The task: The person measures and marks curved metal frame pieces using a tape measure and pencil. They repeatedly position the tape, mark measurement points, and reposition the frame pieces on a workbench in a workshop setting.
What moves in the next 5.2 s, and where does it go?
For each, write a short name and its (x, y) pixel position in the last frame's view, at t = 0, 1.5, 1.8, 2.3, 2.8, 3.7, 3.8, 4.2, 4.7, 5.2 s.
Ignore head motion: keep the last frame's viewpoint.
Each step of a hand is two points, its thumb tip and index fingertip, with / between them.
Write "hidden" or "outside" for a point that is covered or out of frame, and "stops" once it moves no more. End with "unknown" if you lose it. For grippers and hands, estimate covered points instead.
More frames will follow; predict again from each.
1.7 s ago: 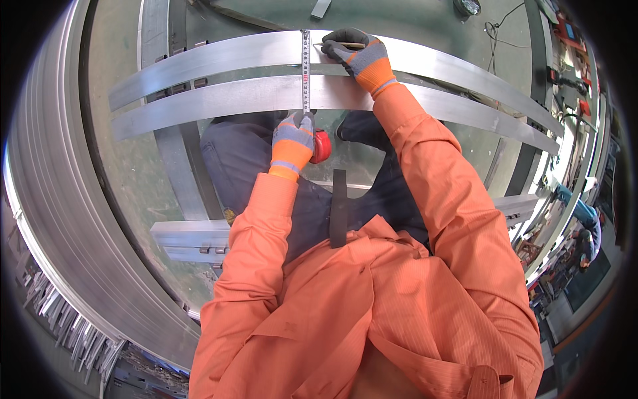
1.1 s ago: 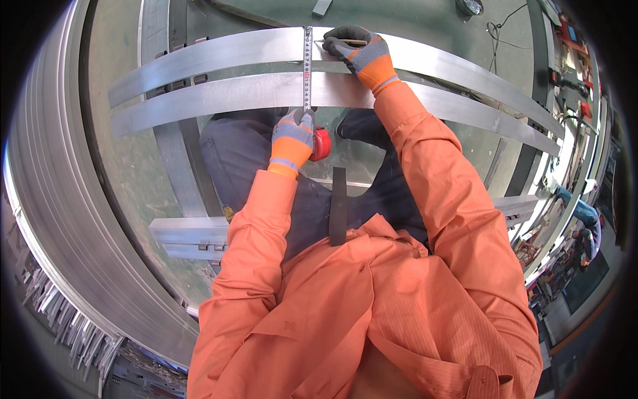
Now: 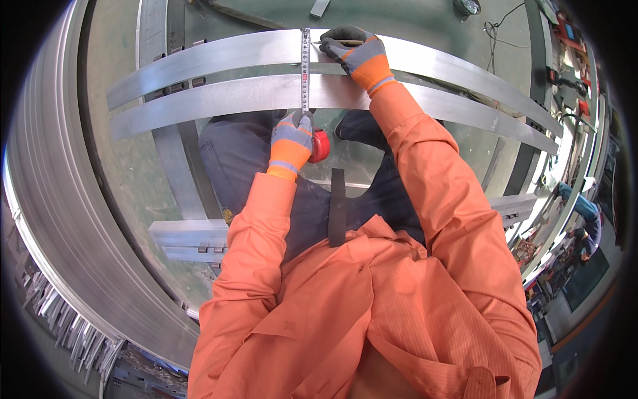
red tape measure: (319, 147) (314, 154) (314, 153) (312, 154) (311, 168) (479, 187) (481, 202) (463, 239) (471, 219) (519, 154)
pencil: (339, 42) hidden hidden hidden hidden hidden hidden (477, 233) (505, 193) (527, 152)
left hand: (306, 117)/(308, 119) (307, 154)/(305, 133) (314, 158)/(311, 138) (297, 135)/(302, 125) (298, 139)/(301, 144) (393, 117)/(378, 92) (365, 93)/(357, 90) (340, 66)/(339, 69) (324, 89)/(312, 82) (512, 158)/(505, 146)
right hand: (324, 43)/(323, 40) (323, 162)/(326, 144) (312, 164)/(316, 141) (321, 167)/(322, 145) (313, 165)/(314, 149) (485, 180)/(478, 182) (484, 199)/(482, 197) (462, 240)/(464, 235) (470, 222)/(470, 215) (518, 160)/(518, 151)

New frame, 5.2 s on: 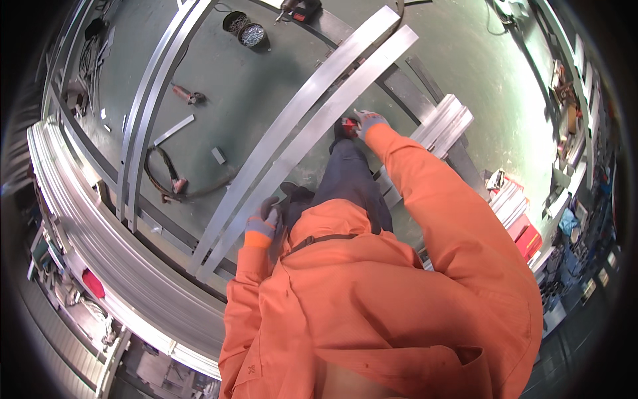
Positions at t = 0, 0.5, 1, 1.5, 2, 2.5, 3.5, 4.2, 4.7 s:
red tape measure: (349, 126) (305, 114) stops
pencil: (325, 142) (303, 97) (295, 125) (271, 142) (290, 126) (292, 117) stops
left hand: (272, 211)/(271, 203) (255, 243)/(257, 240) (234, 244)/(236, 242) (245, 217)/(247, 213) (232, 231)/(235, 228) (246, 231)/(247, 228) (151, 142)/(139, 136) (153, 144)/(141, 133) (161, 150)/(151, 141)
right hand: (355, 128)/(356, 114) (309, 120)/(305, 97) (307, 142)/(308, 131) (290, 170)/(292, 156) (307, 145)/(311, 134) (249, 174)/(258, 169) (257, 176)/(266, 171) (253, 180)/(268, 169) (245, 178)/(256, 168)

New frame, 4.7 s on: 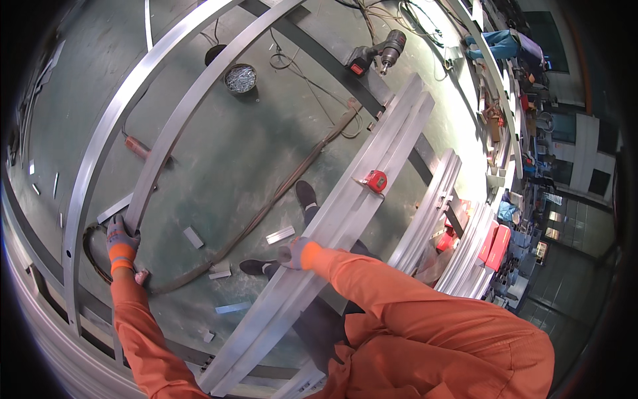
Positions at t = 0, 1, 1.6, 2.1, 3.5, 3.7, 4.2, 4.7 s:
curved aluminum bar: (174, 130) (218, 145) (259, 166) (302, 211) (211, 294) (211, 298) stops
curved aluminum bar: (118, 108) (118, 108) (118, 108) (118, 108) (118, 108) (109, 143) (115, 165) (151, 183)
left hand: (136, 232)/(118, 217) (176, 233)/(155, 208) (201, 322)/(175, 297) (236, 316)/(214, 291) (218, 266)/(212, 268) stops
right hand: (284, 266)/(288, 250) (289, 265)/(291, 251) (277, 268)/(280, 254) (285, 269)/(289, 256) (142, 177)/(131, 165) (115, 168)/(88, 157) (112, 168)/(105, 157) (140, 199)/(141, 185)

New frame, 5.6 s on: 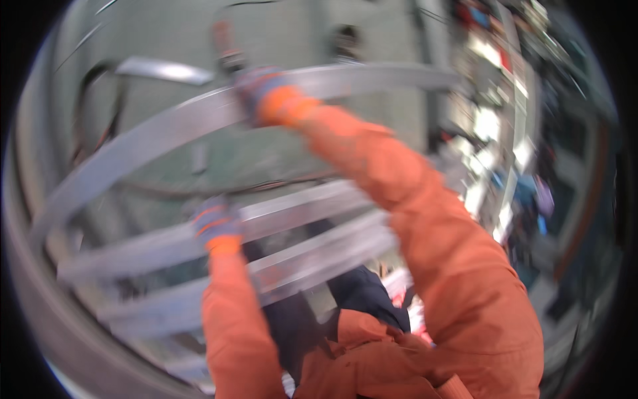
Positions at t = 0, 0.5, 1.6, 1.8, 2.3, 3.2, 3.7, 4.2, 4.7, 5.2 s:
curved aluminum bar: (249, 221) (323, 191) (245, 210) (236, 213) (231, 218) (291, 194) (280, 183) stops
curved aluminum bar: (224, 108) (285, 144) (211, 205) (217, 133) (221, 102) (256, 83) stops
left hand: (234, 207)/(227, 201) (222, 234)/(204, 222) (262, 220)/(238, 205) (270, 219)/(240, 202) (268, 220)/(241, 211) (246, 218)/(224, 193) (249, 318)/(236, 318) (255, 294)/(245, 288) (261, 288)/(254, 283) (230, 320)/(222, 307)
right hand: (243, 110)/(230, 86) (182, 253)/(162, 237) (264, 231)/(221, 198) (270, 150)/(243, 112) (260, 115)/(243, 81) (349, 291)/(354, 287) (377, 304)/(374, 301) (357, 341)/(354, 331) (356, 358)/(353, 345) (357, 361)/(357, 351)

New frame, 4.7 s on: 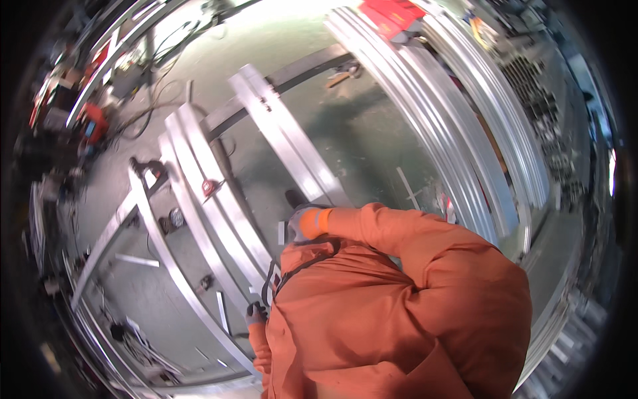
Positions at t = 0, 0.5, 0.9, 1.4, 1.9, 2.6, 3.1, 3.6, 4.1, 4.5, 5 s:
red tape measure: (210, 188) (210, 188) (210, 188) (210, 188) (212, 187) (208, 204) (208, 242) (209, 244) (234, 257) (288, 267) (348, 330)
curved aluminum bar: (204, 244) (204, 244) (204, 244) (204, 244) (204, 244) (220, 258) (218, 251) (213, 246) (223, 266) stops
left hand: (255, 300)/(257, 300) (307, 304)/(304, 303) (308, 307)/(308, 307) (291, 302)/(293, 302) (267, 299)/(258, 306) (248, 292)/(246, 292) (249, 291)/(237, 296) (247, 286)/(239, 291) (244, 271)/(239, 271) (285, 267)/(284, 266) (344, 325)/(342, 324)
right hand: (298, 241)/(297, 232) (306, 237)/(307, 225) (303, 242)/(300, 231) (284, 224)/(283, 213) (225, 187)/(211, 176) (216, 206)/(211, 195) (210, 238)/(210, 240) (211, 241)/(209, 242) (241, 265)/(229, 254) (283, 266)/(281, 264) (185, 131)/(184, 133)

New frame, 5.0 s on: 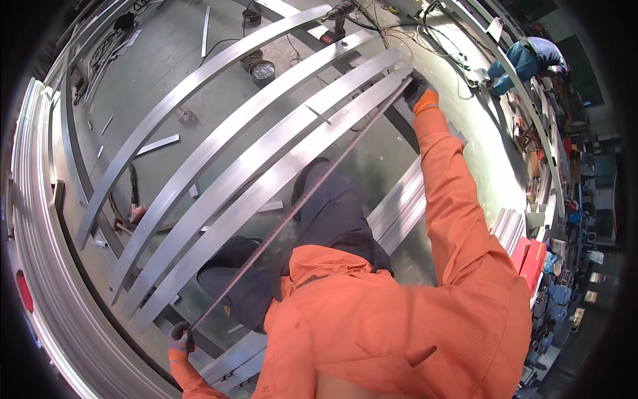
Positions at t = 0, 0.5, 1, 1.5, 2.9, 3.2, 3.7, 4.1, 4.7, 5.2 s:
red tape measure: (183, 335) (195, 257) (202, 227) (189, 220) (138, 235) (138, 236) (136, 234) (137, 235) (157, 208) (158, 205)
left hand: (188, 327)/(187, 324) (196, 249)/(195, 245) (201, 221)/(201, 221) (194, 216)/(192, 216) (141, 229)/(137, 233) (141, 231)/(137, 235) (141, 230)/(137, 235) (142, 229)/(137, 235) (164, 199)/(156, 207) (167, 195)/(158, 205)
right hand: (403, 72)/(398, 70) (303, 99)/(298, 106) (304, 85)/(298, 93) (293, 99)/(288, 105) (245, 186)/(249, 195) (246, 187)/(251, 196) (223, 164)/(206, 153) (221, 160)/(208, 153) (227, 159)/(207, 151) (229, 159)/(208, 151)

